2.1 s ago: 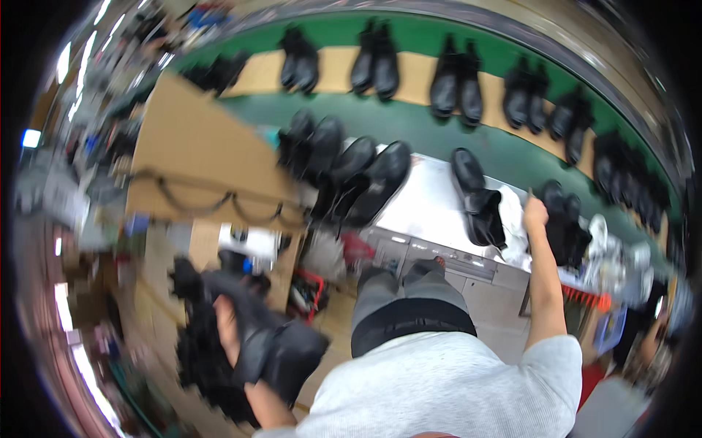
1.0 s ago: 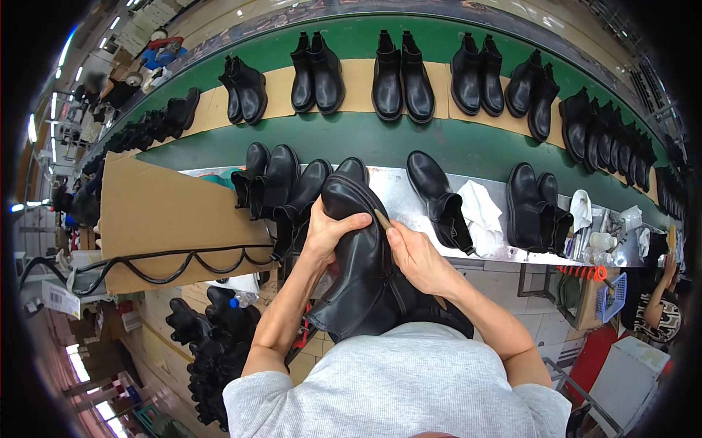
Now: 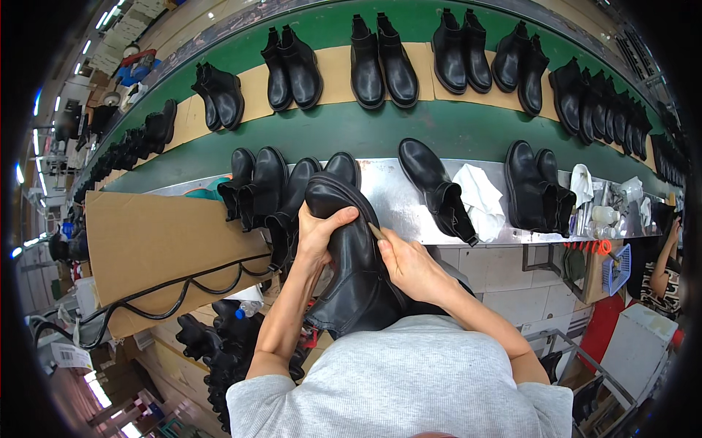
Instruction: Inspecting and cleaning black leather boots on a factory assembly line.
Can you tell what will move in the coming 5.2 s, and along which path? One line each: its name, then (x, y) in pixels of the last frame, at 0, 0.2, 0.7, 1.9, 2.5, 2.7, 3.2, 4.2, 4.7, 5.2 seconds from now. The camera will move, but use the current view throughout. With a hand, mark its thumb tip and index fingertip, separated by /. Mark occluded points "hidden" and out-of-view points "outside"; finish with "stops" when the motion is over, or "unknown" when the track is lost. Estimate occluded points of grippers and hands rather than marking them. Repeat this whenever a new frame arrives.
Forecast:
black leather ankle boot: (351, 257) (352, 257) (358, 258) (358, 249) (358, 241) (374, 231) (389, 224) (405, 241) (414, 245) (423, 256)
black leather ankle boot: (435, 188) (435, 188) (435, 188) (435, 188) (435, 188) (437, 190) (432, 156) stops
thin wooden-handled brush: (378, 234) (382, 234) (371, 205) (505, 171) (505, 177) (505, 180) (497, 173) (433, 171) (453, 173) (464, 179)
left hand: (355, 212)/(340, 192) (357, 214)/(342, 189) (366, 215)/(349, 190) (359, 193)/(336, 174) (364, 186)/(334, 171) (370, 158)/(356, 150) (405, 159)/(388, 132) (419, 167)/(403, 150) (433, 174)/(421, 154) (456, 188)/(438, 165)
right hand: (382, 243)/(383, 234) (392, 244)/(387, 243) (378, 215)/(391, 219) (504, 183)/(511, 166) (467, 194)/(472, 167) (440, 163)/(434, 147) (498, 183)/(501, 180) (436, 184)/(440, 181) (458, 171)/(475, 205) (468, 177)/(497, 212)

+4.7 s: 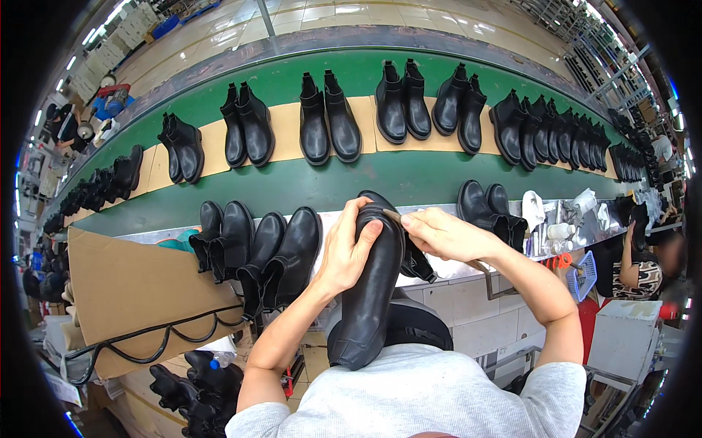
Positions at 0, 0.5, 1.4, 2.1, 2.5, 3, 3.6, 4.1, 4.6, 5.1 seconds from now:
black leather ankle boot: (370, 287) (379, 296) (396, 297) (401, 292) (370, 274) (348, 265) (322, 230) (343, 232) (349, 217) (344, 219)
black leather ankle boot: (404, 241) (404, 241) (404, 241) (404, 241) (404, 241) (406, 225) (428, 207) (436, 213) (432, 204) (372, 210)
thin wooden-handled brush: (398, 218) (408, 223) (442, 213) (427, 215) (461, 211) (453, 209) stops
left hand: (380, 221)/(370, 204) (402, 232)/(385, 213) (430, 232)/(399, 216) (432, 229)/(403, 218) (395, 234)/(352, 194) (367, 239)/(332, 199) (279, 215)/(336, 190) (357, 222)/(321, 194) (351, 242)/(348, 250) (362, 242)/(356, 237)
right hand: (403, 216)/(422, 244) (413, 220)/(443, 247) (427, 212)/(443, 241) (434, 219)/(446, 223) (457, 223)/(462, 210) (415, 246)/(411, 221) (430, 244)/(420, 229) (445, 255)/(441, 239) (451, 229)/(439, 222) (401, 230)/(396, 218)

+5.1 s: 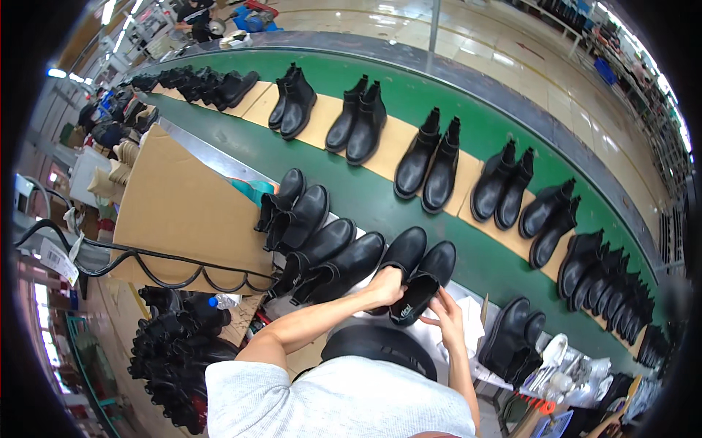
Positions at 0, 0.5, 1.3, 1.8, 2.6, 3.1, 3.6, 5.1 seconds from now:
black leather ankle boot: (400, 260) (270, 35) hidden hidden hidden hidden hidden hidden
black leather ankle boot: (426, 283) (301, 41) hidden hidden hidden hidden hidden hidden
black leather ankle boot: hidden (231, 72) (231, 72) (317, 58) (399, 270) (420, 255) (413, 252) (445, 228)
black leather ankle boot: (237, 90) (237, 90) (237, 90) (330, 96) (427, 292) (449, 275) (446, 274) (474, 241)
left hand: (402, 288)/(400, 280) (282, 59)/(274, 60) (293, 84)/(289, 80) (314, 86)/(314, 81) (376, 241)/(385, 262) (390, 233)/(404, 252) (396, 243)/(421, 256) (413, 222)/(418, 237)
right hand: (438, 300)/(441, 286) (426, 325)/(445, 305) (425, 293)/(443, 278) (439, 335)/(453, 322) (442, 291)/(438, 292) (471, 285)/(446, 280) (463, 281)/(464, 276) (485, 261)/(472, 263)

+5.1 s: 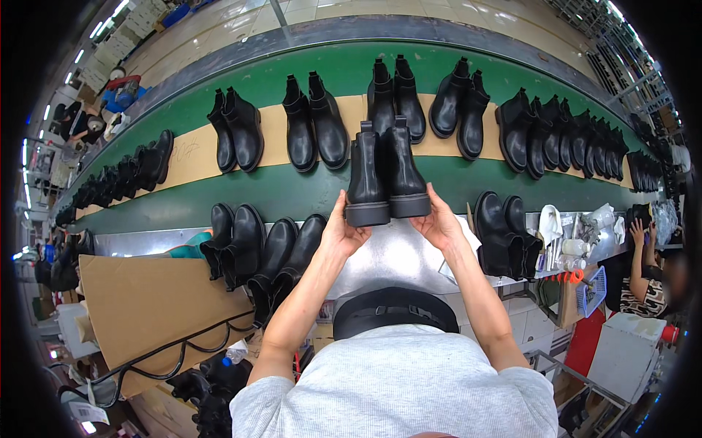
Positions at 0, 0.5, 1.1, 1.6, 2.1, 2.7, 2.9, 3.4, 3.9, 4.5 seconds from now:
black leather ankle boot: (367, 178) (370, 181) (346, 239) (377, 214) (384, 221) (366, 224) (368, 228) (410, 229) (397, 231) (402, 227)
black leather ankle boot: (406, 173) (408, 174) (412, 241) stops
large white cloth: (465, 243) (465, 243) (456, 235) (479, 279) (553, 277) (546, 288) (547, 286) (537, 288) (443, 277) (446, 274)
left hand: (341, 190)/(354, 200) (342, 196)/(358, 205) (322, 245)/(341, 243) (368, 253)/(343, 215) (378, 258)/(354, 229) (372, 262)/(344, 237) (374, 266)/(343, 241) (409, 263)/(374, 233) (416, 256)/(379, 227) (420, 258)/(384, 227)
right hand: (430, 185)/(419, 194) (432, 190)/(420, 199) (452, 244)/(461, 233) (495, 290)/(494, 279) (576, 267)/(571, 265) (555, 287)/(563, 274) (572, 262)/(569, 258) (542, 251)/(546, 217) (424, 238)/(411, 214) (431, 239)/(416, 213)

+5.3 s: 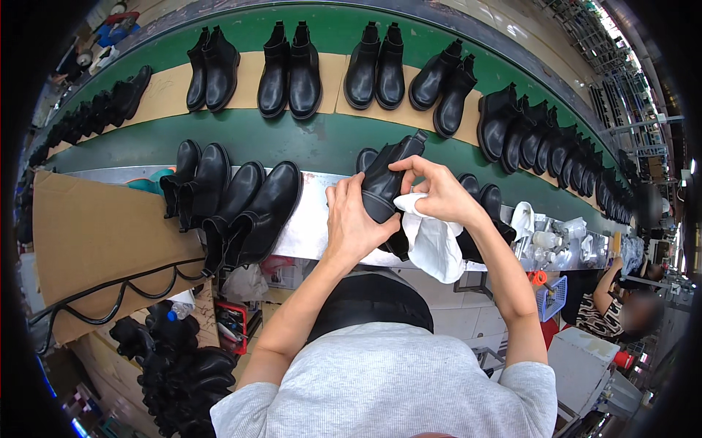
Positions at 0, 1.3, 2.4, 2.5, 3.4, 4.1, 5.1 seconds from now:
black leather ankle boot: (387, 177) (358, 176) (355, 181) (364, 179) (385, 177) (332, 177) (320, 207)
black leather ankle boot: (367, 160) (367, 160) (367, 160) (367, 160) (367, 160) (367, 160) (411, 201)
small white rag: (522, 221) (516, 221) (531, 233) (557, 251) (412, 218) (533, 221) (522, 232)
left hand: (392, 217)/(359, 177) (355, 214)/(327, 179) (361, 219)/(332, 184) (374, 213)/(346, 179) (394, 223)/(358, 184) (347, 225)/(307, 191) (333, 170)/(317, 156)
right hand: (407, 202)/(395, 172) (525, 224)/(524, 219) (549, 236)/(548, 232) (564, 248)/(560, 245) (394, 206)/(398, 186) (543, 220)/(550, 205) (396, 177)/(392, 173)

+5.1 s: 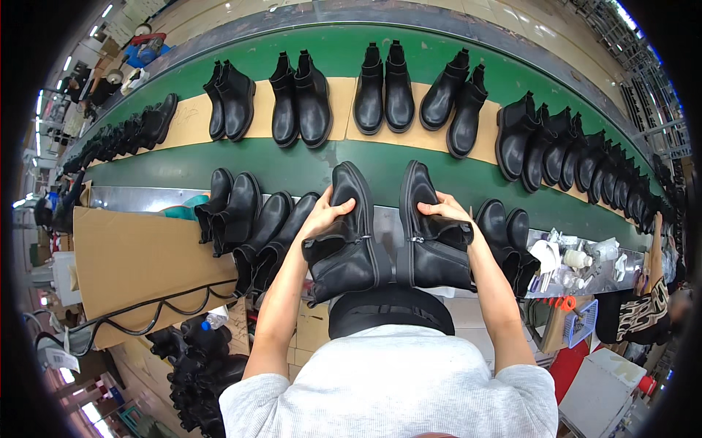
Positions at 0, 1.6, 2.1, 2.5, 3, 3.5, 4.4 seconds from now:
black leather ankle boot: (346, 235) (340, 259) (359, 227) (359, 220) (366, 180) (365, 214) (159, 69)
black leather ankle boot: (431, 232) (413, 266) (392, 231) (393, 224) (406, 186) (401, 220) (186, 61)
left hand: (356, 201)/(343, 185) (350, 220)/(370, 205) (364, 190)/(349, 185) (340, 221)/(343, 226) (335, 183)/(351, 184) (345, 228)/(345, 224) (167, 99)/(167, 100)
right hand: (419, 207)/(416, 201) (408, 227)/(392, 224) (400, 207)/(415, 204) (405, 234)/(405, 232) (425, 197)/(419, 200) (405, 247)/(404, 235) (418, 272)/(427, 242)

